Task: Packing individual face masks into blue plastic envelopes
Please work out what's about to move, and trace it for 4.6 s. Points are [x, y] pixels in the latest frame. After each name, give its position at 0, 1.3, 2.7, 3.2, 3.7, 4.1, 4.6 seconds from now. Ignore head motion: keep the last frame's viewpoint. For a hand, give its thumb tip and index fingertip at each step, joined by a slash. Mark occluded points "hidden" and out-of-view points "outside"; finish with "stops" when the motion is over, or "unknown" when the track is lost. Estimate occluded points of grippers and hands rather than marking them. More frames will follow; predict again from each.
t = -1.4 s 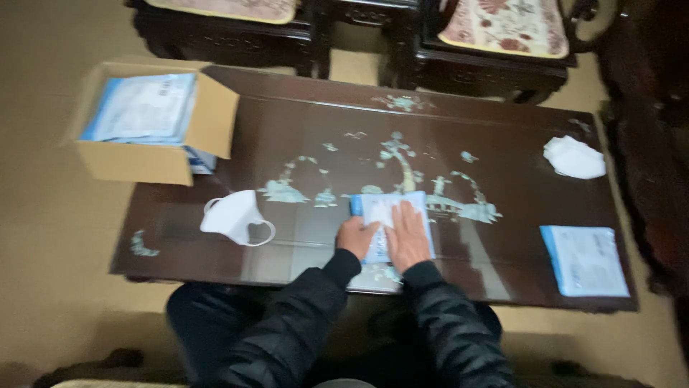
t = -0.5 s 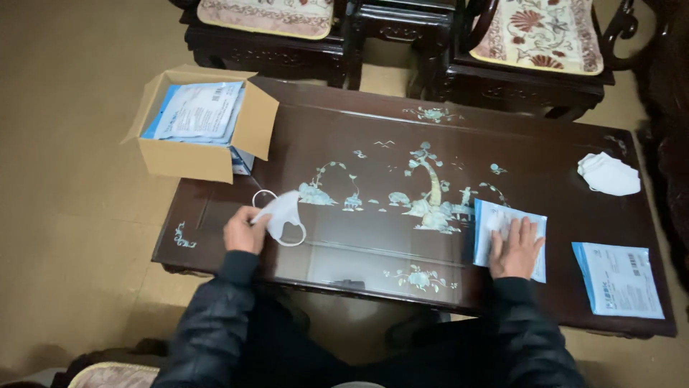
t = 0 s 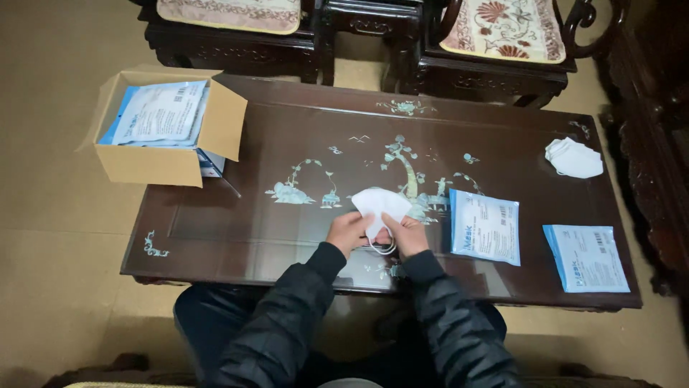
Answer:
blue and white plastic envelope: [484, 227] [484, 227] [410, 224] [383, 228] [389, 224] stops
white face mask: [381, 207] [369, 218] [379, 230] [355, 225] hidden hidden hidden
left hand: [377, 215]/[372, 218] [372, 215]/[366, 216] [375, 228]/[372, 225] [355, 215]/[357, 217] [393, 221]/[378, 224] [390, 222]/[384, 220] [382, 225]/[373, 228]
right hand: [382, 214]/[383, 223] [384, 217]/[390, 213] [400, 226]/[400, 228] [392, 221]/[400, 206] [393, 226]/[403, 203] [394, 227]/[401, 205] [390, 226]/[396, 207]

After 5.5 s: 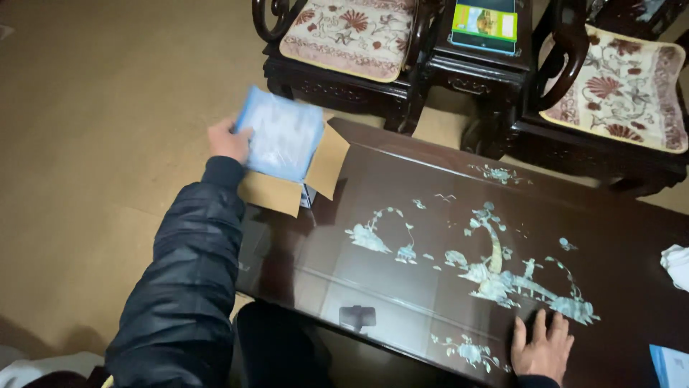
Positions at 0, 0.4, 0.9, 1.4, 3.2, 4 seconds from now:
blue and white plastic envelope: [279, 135] [278, 150] [267, 141] stops
stack of white face masks: [677, 266] [677, 266] [677, 266] [677, 266] [447, 289] [335, 235]
left hand: [251, 130]/[243, 118] [297, 159]/[292, 139] [300, 145]/[291, 124] [410, 265]/[400, 241] unknown
right hand: [519, 323]/[541, 311] [518, 320]/[541, 313] [518, 321]/[541, 311] [642, 323]/[666, 311] [468, 299]/[471, 293] [509, 334]/[536, 325]

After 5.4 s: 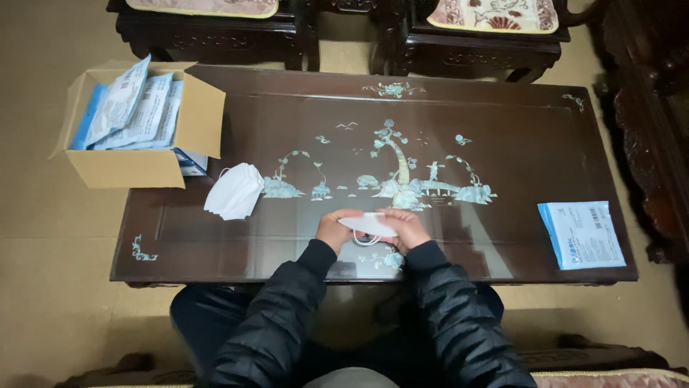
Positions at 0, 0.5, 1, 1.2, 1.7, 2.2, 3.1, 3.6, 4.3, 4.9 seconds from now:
blue and white plastic envelope: [581, 235] [581, 235] [500, 198] [428, 197] [423, 195] [408, 206] [395, 217] [395, 213] [394, 214] [469, 210]
left hand: [358, 220]/[359, 213] [358, 211]/[353, 212] [360, 211]/[354, 211] [360, 213]/[356, 212] [360, 213]/[357, 212] [370, 218]/[365, 217] [363, 213]/[365, 217] [392, 215]/[383, 216] [371, 218]/[361, 214] [224, 195]/[208, 189]
right hand: [378, 218]/[377, 212] [510, 223]/[539, 213] [484, 222]/[487, 218] [408, 215]/[413, 215] [398, 211]/[404, 204] [392, 218]/[395, 220] [395, 214]/[403, 197] [393, 219]/[400, 196] [379, 223]/[391, 199] [455, 208]/[462, 196]

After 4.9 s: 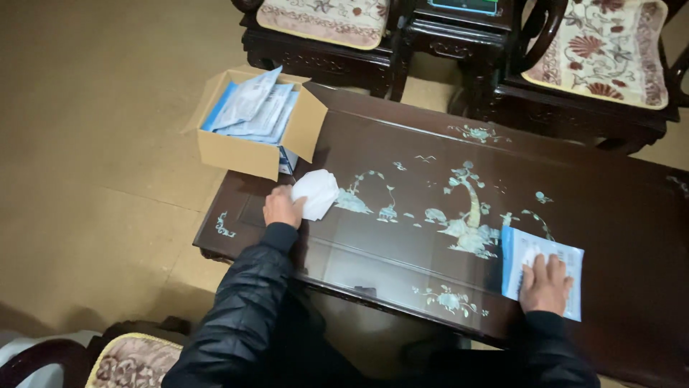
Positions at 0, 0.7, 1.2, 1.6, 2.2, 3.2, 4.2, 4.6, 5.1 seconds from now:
blue and white plastic envelope: [543, 273] [542, 273] [541, 273] [541, 273] [541, 273] [540, 272] [450, 256] [452, 253] [452, 250]
white face mask: hidden hidden [423, 243] [425, 230] [427, 230] [418, 249] [418, 258] hidden hidden
left hand: [304, 196]/[292, 188] [301, 199]/[298, 189] [410, 241]/[401, 229] [420, 241]/[415, 241] [417, 247]/[417, 244] [421, 240]/[414, 237] [419, 248]/[409, 243] [447, 245]/[434, 245] [443, 247]/[433, 246]
right hand: [525, 267]/[535, 257] [523, 270]/[545, 264] [449, 241]/[440, 238] [425, 245]/[427, 251] [434, 248]/[432, 248] [505, 262]/[523, 259] [437, 261]/[439, 262] [454, 254]/[466, 235] [451, 255]/[463, 235]

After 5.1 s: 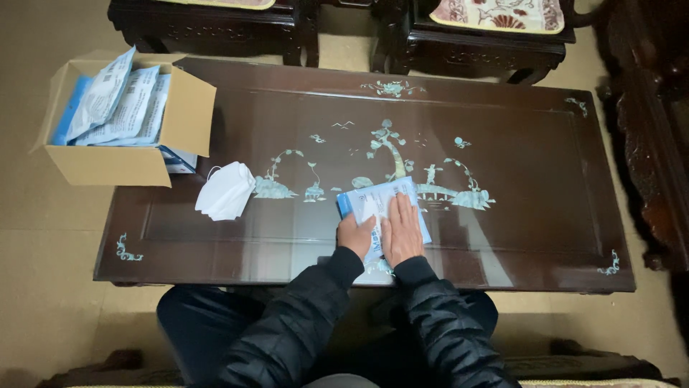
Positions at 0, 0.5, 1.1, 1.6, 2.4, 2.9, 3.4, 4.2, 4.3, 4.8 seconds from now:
blue and white plastic envelope: [383, 216] [383, 218] [459, 214] [467, 217] stops
white face mask: hidden hidden hidden hidden [226, 185] [363, 208] [364, 209] [362, 205] [361, 205] [354, 219]
left hand: [376, 214]/[368, 214] [373, 217]/[366, 222] [328, 216]/[325, 209] [216, 192]/[198, 184] [214, 198]/[209, 189] [346, 214]/[340, 209] [349, 215]/[346, 214] [353, 219]/[354, 217] [353, 222]/[354, 218] [357, 211]/[353, 211]
right hand: [384, 221]/[393, 197] [376, 221]/[387, 199] [447, 216]/[452, 201] [459, 216]/[465, 202] [460, 216]/[465, 203] [454, 215]/[472, 201] [374, 215]/[376, 216] [369, 219]/[367, 219] [371, 218]/[369, 218] [378, 212]/[384, 204]

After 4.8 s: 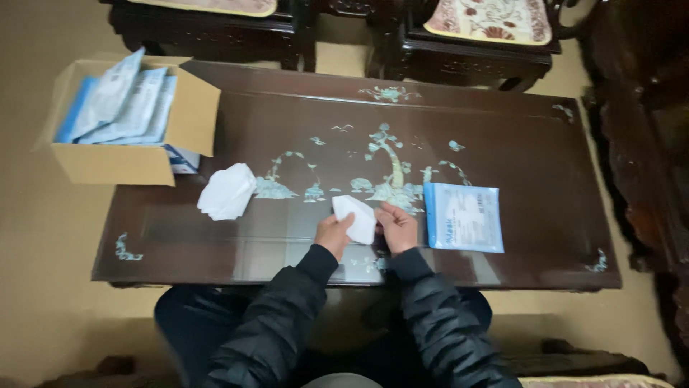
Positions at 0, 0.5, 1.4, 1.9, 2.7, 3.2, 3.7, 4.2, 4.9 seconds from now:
blue and white plastic envelope: [464, 218] [464, 217] [381, 222] [382, 216] [382, 218] [384, 219] [467, 214] stops
left hand: [359, 210]/[354, 211] [360, 215]/[354, 213] [352, 220]/[350, 219] [376, 217]/[367, 217] [373, 215]/[364, 216] [322, 215]/[318, 207] [308, 207]/[305, 202] [224, 199]/[209, 187] [337, 208]/[334, 209]
right hand: [378, 212]/[384, 205] [430, 220]/[447, 212] [382, 222]/[387, 213] [381, 221]/[390, 199] [376, 224]/[383, 201] [372, 222]/[385, 200] [451, 213]/[465, 198] stops

